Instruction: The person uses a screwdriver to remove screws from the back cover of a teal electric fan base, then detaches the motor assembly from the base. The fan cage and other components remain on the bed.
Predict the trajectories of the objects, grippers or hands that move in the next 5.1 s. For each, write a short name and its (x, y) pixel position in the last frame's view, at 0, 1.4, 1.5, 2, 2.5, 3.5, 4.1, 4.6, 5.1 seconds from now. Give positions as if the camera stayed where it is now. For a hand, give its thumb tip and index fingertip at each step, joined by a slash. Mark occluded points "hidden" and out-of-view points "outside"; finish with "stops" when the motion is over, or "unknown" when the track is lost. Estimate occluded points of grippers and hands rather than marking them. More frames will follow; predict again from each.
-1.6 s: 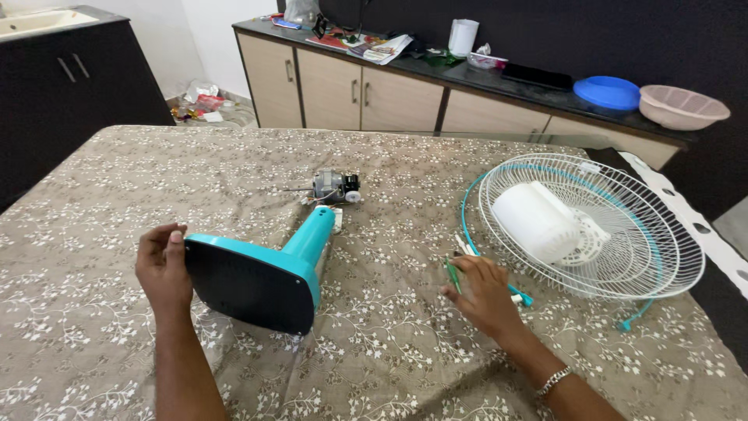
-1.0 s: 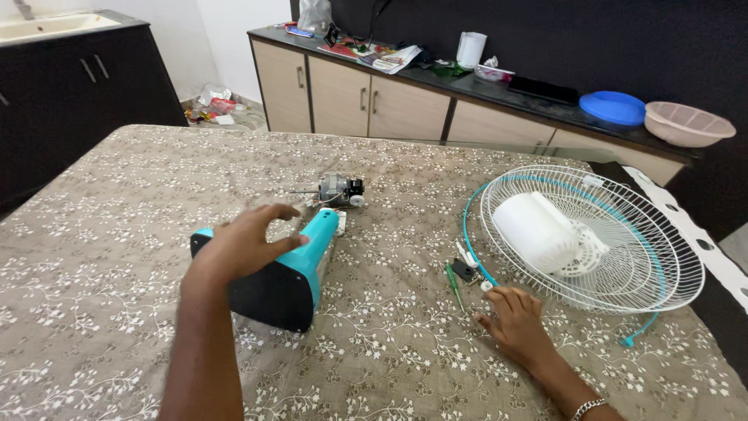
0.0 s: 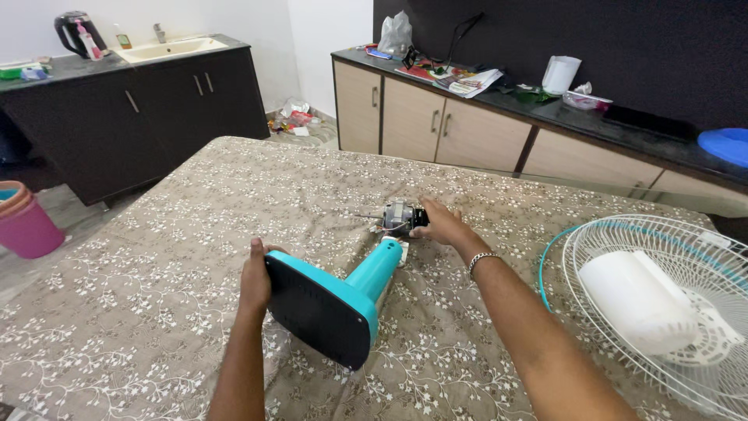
teal fan base: (339, 297) (333, 288) (335, 286) (351, 290) (341, 278) (333, 268) (322, 263) (320, 262) (329, 262)
fan motor assembly: (404, 218) (502, 290) (507, 301) (513, 309) (500, 303) (513, 304) stops
left hand: (253, 240)/(286, 256) (284, 205)/(307, 231) (287, 199)/(313, 226) (332, 200)/(321, 198) (436, 306)/(427, 263) (385, 293)/(373, 292) (370, 267)/(363, 265) (367, 277)/(371, 272) (383, 284)/(383, 276)
right hand: (412, 237)/(422, 197) (502, 290)/(518, 291) (506, 305)/(523, 303) (503, 322)/(525, 314) (475, 304)/(508, 281) (437, 316)/(435, 272) (436, 309)/(438, 300) (435, 306)/(433, 299) (430, 305)/(433, 304)

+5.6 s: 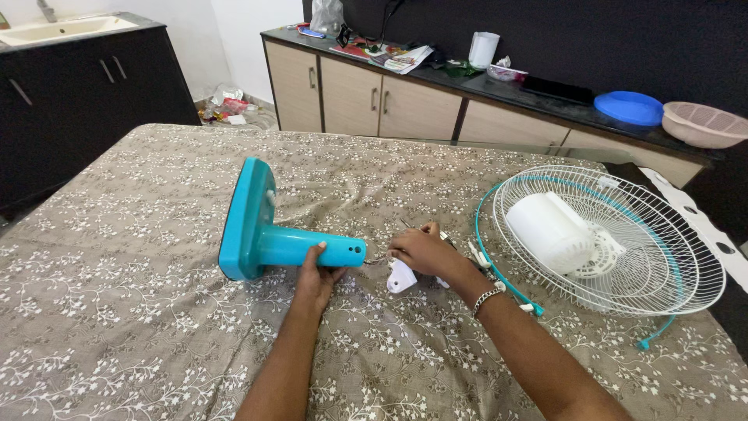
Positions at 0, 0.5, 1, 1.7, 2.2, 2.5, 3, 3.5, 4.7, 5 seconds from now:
teal fan base: (267, 236) (285, 241) stops
fan motor assembly: (442, 246) (439, 259) (443, 247) (445, 249) (445, 249) (443, 248) (441, 248) (432, 251) (430, 254) (428, 257)
left hand: (322, 245)/(326, 242) (341, 247)/(343, 244) (338, 246)/(341, 244) (339, 246)/(342, 243) (338, 246)/(343, 244) (336, 246)/(342, 243) (335, 245)/(342, 244) (337, 246)/(339, 243) (332, 253)/(330, 253) (311, 250)/(271, 260)
right hand: (393, 255)/(394, 252) (393, 252)/(390, 235) (397, 259)/(393, 253) (391, 249)/(389, 244) (394, 249)/(392, 244) (388, 255)/(383, 246) (384, 254)/(388, 248) (416, 253)/(426, 226) (414, 246)/(430, 232) (433, 239)/(441, 231)

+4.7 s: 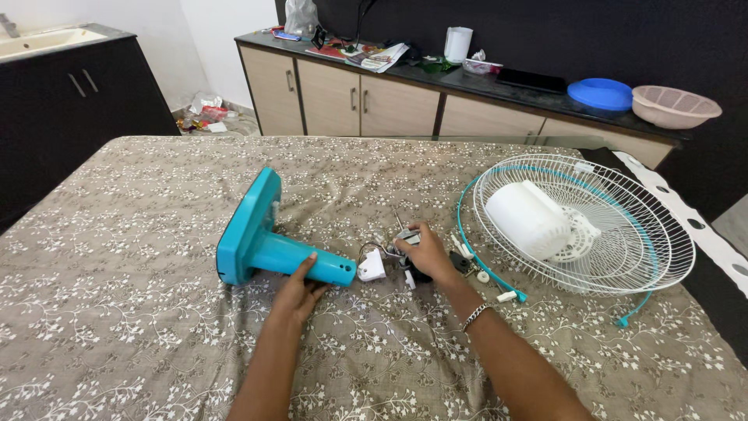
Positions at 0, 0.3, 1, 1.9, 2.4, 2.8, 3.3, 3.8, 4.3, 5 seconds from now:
left hand: (313, 255)/(312, 256) (292, 255)/(252, 267) (409, 293)/(392, 239) (417, 288)/(421, 255) (411, 284)/(410, 241) (410, 290)/(408, 242) (411, 273)/(399, 237) (413, 266)/(405, 234) (406, 272)/(403, 240) (395, 275)/(398, 240)
right hand: (396, 244)/(411, 228) (414, 234)/(422, 227) (416, 288)/(433, 263) (470, 265)/(477, 264) (469, 276)/(475, 269) (460, 260)/(465, 259) (431, 279)/(429, 271) (429, 267)/(429, 267) (406, 264)/(419, 259) (446, 256)/(437, 258)

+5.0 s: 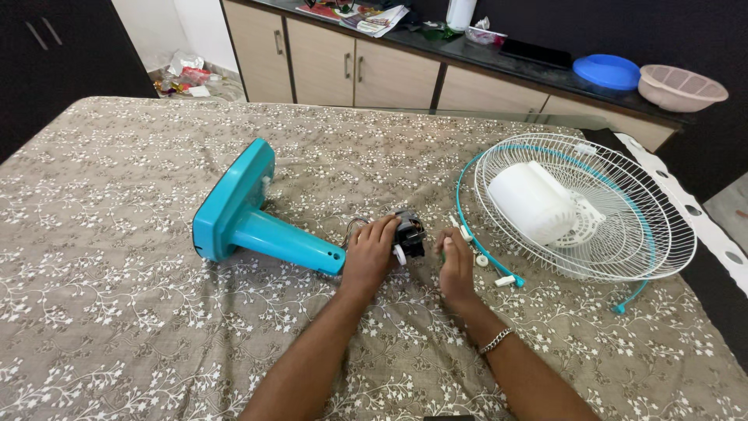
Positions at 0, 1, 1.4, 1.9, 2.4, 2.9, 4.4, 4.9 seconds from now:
green screwdriver: (442, 254) (442, 254) (442, 254) (442, 254) (442, 254) (442, 254) (445, 252) (464, 193)
right hand: (445, 236)/(436, 238) (411, 239)/(411, 227) (403, 235)/(406, 227) (407, 231)/(407, 221) (410, 235)/(408, 232) (412, 232)/(412, 233) (446, 268)/(454, 260) (444, 205)/(444, 197)

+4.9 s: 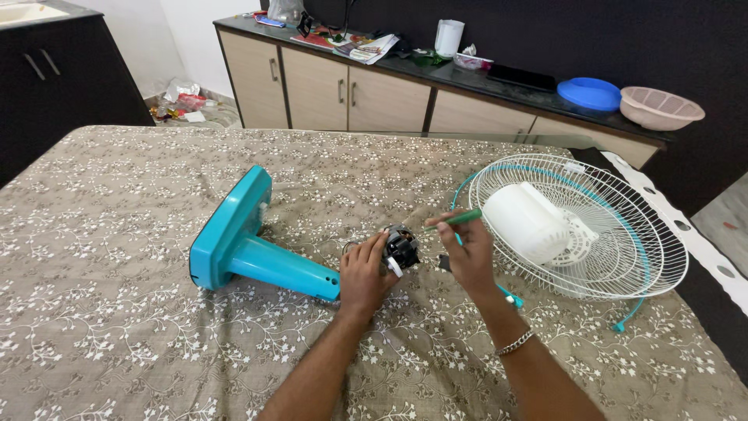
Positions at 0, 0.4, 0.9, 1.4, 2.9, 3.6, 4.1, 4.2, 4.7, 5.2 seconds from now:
green screwdriver: (456, 220) (416, 271) (413, 269) (410, 266) (402, 259) stops
right hand: (438, 228)/(437, 220) (401, 272)/(409, 260) (400, 268)/(409, 257) (397, 264)/(407, 254) (406, 272)/(405, 263) (401, 276)/(400, 266) (402, 278)/(400, 270) (398, 279)/(398, 272) (400, 278)/(400, 268) (404, 279)/(400, 268)

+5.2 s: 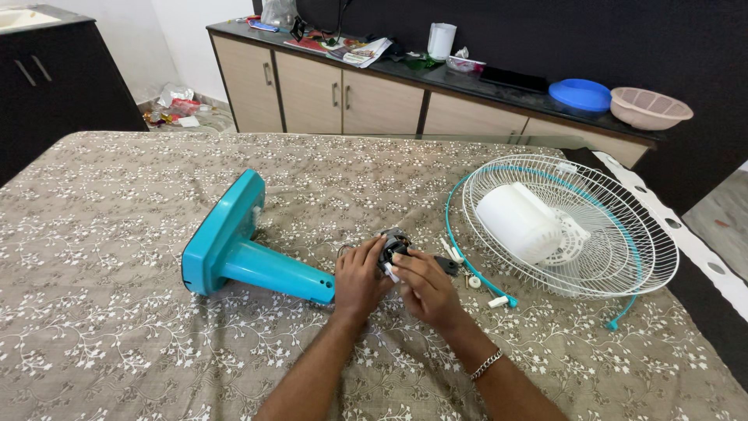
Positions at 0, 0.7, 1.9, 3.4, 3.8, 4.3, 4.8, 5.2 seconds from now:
right hand: (399, 280)/(396, 269) (401, 277)/(399, 265) (399, 282)/(399, 270) (401, 277)/(400, 265) (412, 283)/(408, 269) (413, 289)/(412, 276) (404, 287)/(406, 277) (399, 276)/(396, 266)

